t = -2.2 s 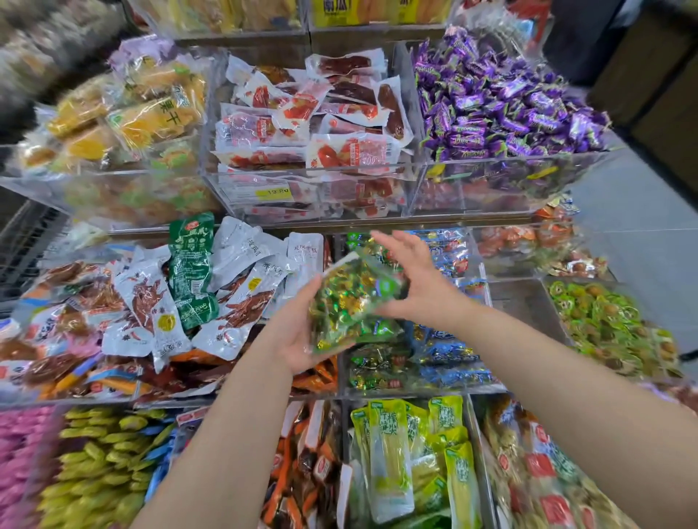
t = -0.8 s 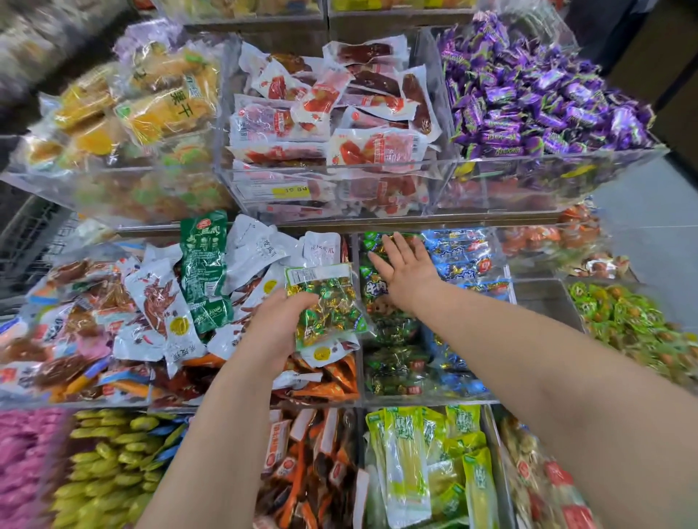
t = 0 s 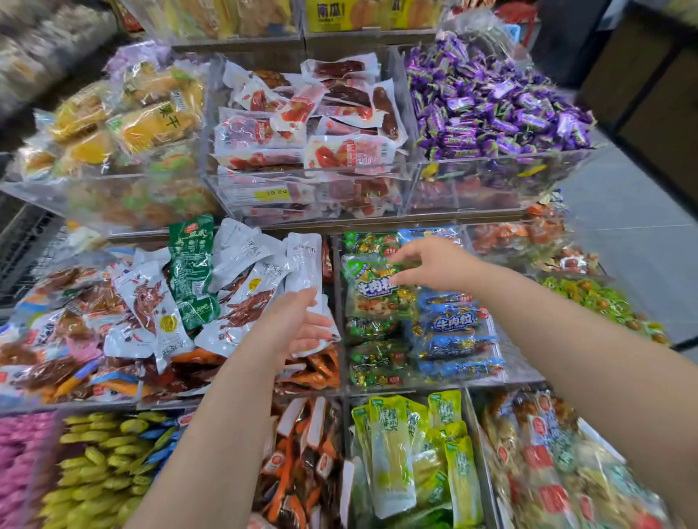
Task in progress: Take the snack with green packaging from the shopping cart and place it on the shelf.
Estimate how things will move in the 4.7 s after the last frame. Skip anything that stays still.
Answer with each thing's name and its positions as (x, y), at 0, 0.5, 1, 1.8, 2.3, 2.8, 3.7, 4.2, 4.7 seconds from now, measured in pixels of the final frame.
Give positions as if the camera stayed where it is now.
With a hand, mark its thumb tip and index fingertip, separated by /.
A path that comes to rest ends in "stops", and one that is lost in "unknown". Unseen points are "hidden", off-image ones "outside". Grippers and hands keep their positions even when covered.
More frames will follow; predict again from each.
green beef-cube snack packet: (376, 286) (369, 295) (366, 302) (366, 295) (366, 295) (366, 295) (366, 295) hidden hidden
left hand: (313, 287)/(318, 304) (347, 325)/(304, 278) (351, 329)/(311, 277) (352, 331)/(313, 278) (351, 332)/(313, 278) (331, 314)/(319, 289) outside outside outside
right hand: (385, 280)/(385, 261) (384, 288)/(371, 276) (376, 330)/(352, 275) (366, 303)/(354, 243) (356, 303)/(352, 244) (342, 295)/(343, 251) outside outside outside

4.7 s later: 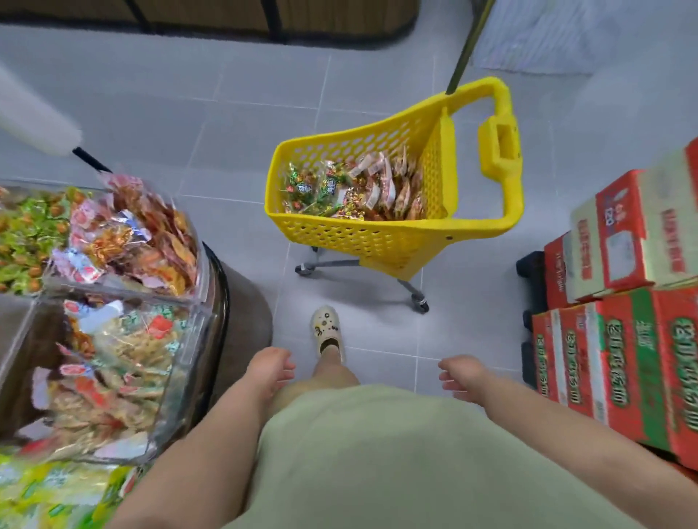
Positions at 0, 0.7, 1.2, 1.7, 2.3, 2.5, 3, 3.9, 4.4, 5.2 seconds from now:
green beef-cube snack packet: (322, 199) (322, 199) (322, 199) (315, 197) (282, 165) (277, 175) (270, 174) (250, 187) (237, 199) hidden
green beef-cube snack packet: hidden (335, 184) (335, 184) (335, 184) (335, 184) (332, 188) (320, 172) (253, 196) (241, 204) (197, 245)
green beef-cube snack packet: (299, 188) (299, 188) (299, 188) (299, 188) (299, 188) (299, 188) (299, 188) (298, 184) (298, 185) (271, 185)
left hand: (289, 354)/(293, 359) (279, 202)/(279, 204) (268, 195)/(261, 203) (275, 194)/(273, 203) (284, 163)/(281, 179) (276, 173)/(272, 179) (265, 175)/(266, 172) (250, 175)/(249, 181) (237, 182)/(236, 190) (180, 207)/(163, 253)
right hand: (439, 366)/(440, 368) (375, 184)/(370, 189) (339, 189)/(338, 195) (322, 205)/(336, 208) (296, 165)/(297, 170) (332, 180)/(326, 172) (323, 150)/(324, 151) (283, 182)/(311, 177) (296, 177)/(301, 172) (271, 194)/(269, 184)

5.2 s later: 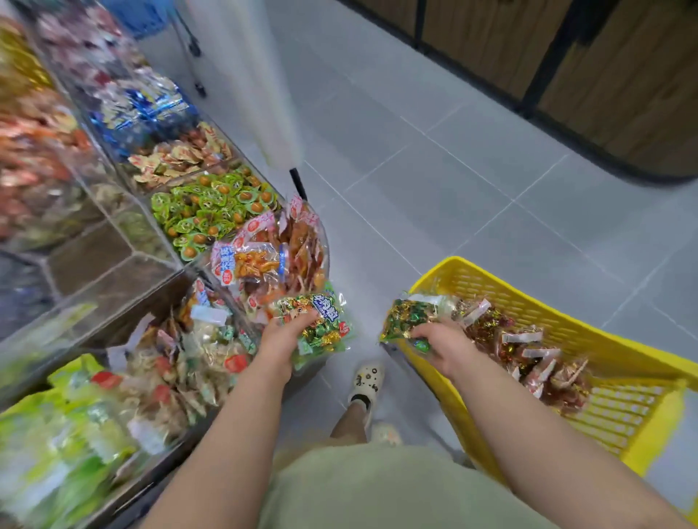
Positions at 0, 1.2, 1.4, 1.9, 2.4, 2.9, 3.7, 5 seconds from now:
green beef-cube snack packet: (312, 321) outside outside outside outside outside outside outside
green beef-cube snack packet: (414, 321) outside outside outside outside outside outside hidden
left hand: (321, 306)/(282, 310) outside outside outside outside outside outside outside
right hand: (408, 338)/(412, 319) (39, 522)/(50, 520) outside outside outside outside outside outside

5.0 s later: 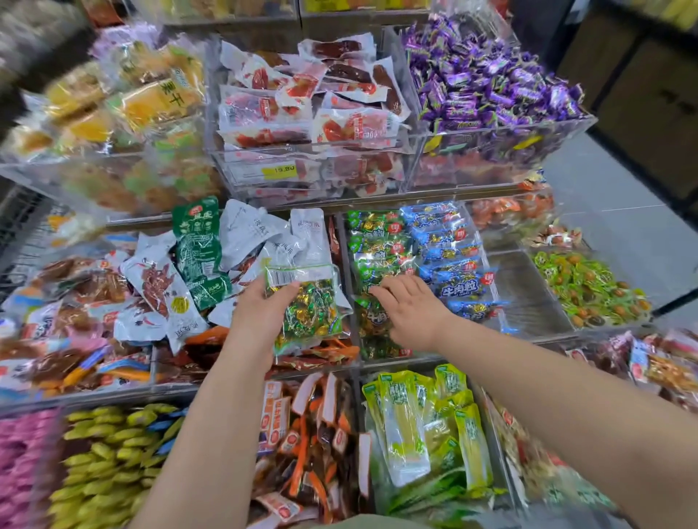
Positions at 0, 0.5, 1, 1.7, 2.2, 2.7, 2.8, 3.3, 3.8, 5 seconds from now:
green beef-cube snack packet: (304, 307) (320, 302) (359, 298) (391, 285) (393, 316) (407, 303) (407, 303) (407, 303) (407, 303) hidden
left hand: (295, 276)/(262, 267) (299, 271)/(271, 274) (327, 282)/(329, 279) (355, 279)/(358, 280) (378, 311)/(364, 307) (404, 338)/(399, 261) (395, 333)/(399, 264) (401, 342)/(401, 255) (409, 328)/(395, 250) outside
right hand: (389, 321)/(371, 282) (382, 307)/(357, 258) (409, 273)/(386, 228) (411, 283)/(414, 265) (406, 325)/(404, 300) (435, 335)/(434, 286) (449, 353)/(462, 278) (444, 332)/(444, 254) (439, 313)/(443, 252) outside

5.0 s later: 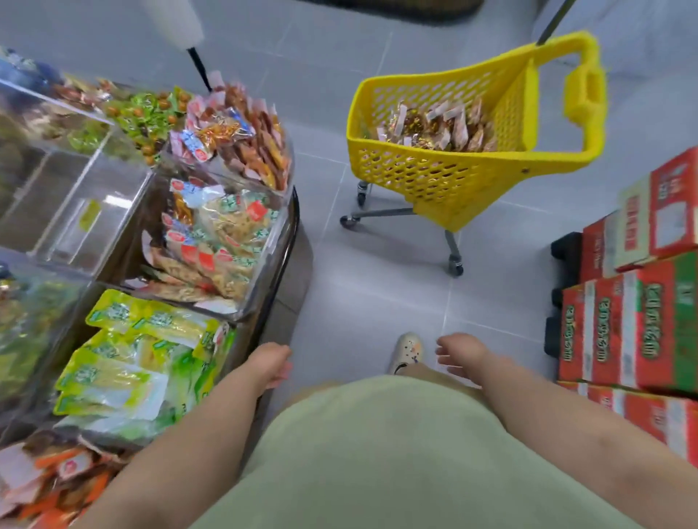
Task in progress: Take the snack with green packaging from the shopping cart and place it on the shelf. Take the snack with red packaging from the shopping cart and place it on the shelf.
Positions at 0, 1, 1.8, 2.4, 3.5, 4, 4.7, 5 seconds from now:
green beef-cube snack packet: hidden (379, 102) (380, 115) (378, 117) (411, 110) hidden hidden hidden
red beef-cube snack packet: hidden (461, 170) (461, 170) (457, 172) (436, 150) (399, 160) (387, 146) (371, 123)
red beef-cube snack packet: hidden (475, 119) (475, 119) (475, 119) (475, 119) (469, 121) (473, 95) (434, 81)
left hand: (289, 354)/(292, 359) (359, 186)/(360, 192) (377, 131)/(368, 135) (371, 128)/(368, 136) (401, 108)/(395, 122) (417, 100)/(404, 108) (405, 86)/(399, 94) (388, 63)/(380, 62)
right hand: (439, 344)/(437, 348) (479, 189)/(477, 193) (457, 125)/(483, 123) (456, 134)/(479, 130) (456, 96)/(460, 87) (457, 104)/(462, 110) (487, 74)/(488, 75) (452, 64)/(448, 57)

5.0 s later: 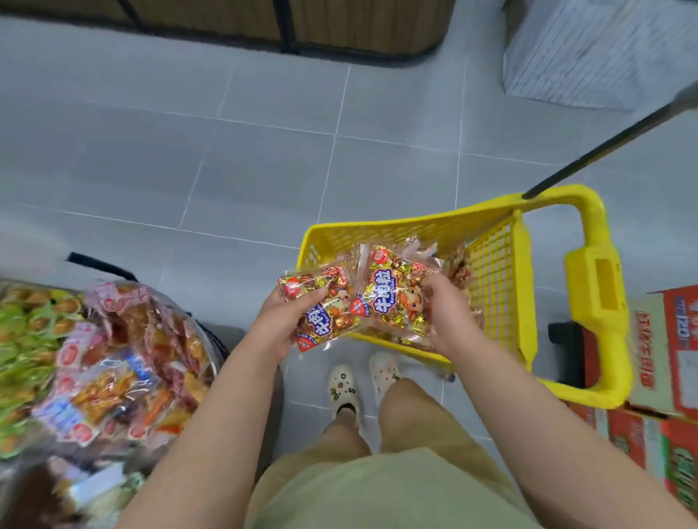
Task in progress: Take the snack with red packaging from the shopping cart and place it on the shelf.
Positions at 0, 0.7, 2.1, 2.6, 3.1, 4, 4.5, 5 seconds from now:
red beef-cube snack packet: (323, 304) outside outside outside outside outside outside outside
red beef-cube snack packet: (396, 289) outside outside outside outside stops
left hand: (328, 293)/(318, 285) outside outside outside outside outside outside unknown
right hand: (418, 286)/(411, 283) outside/(148, 525) outside outside outside outside outside unknown

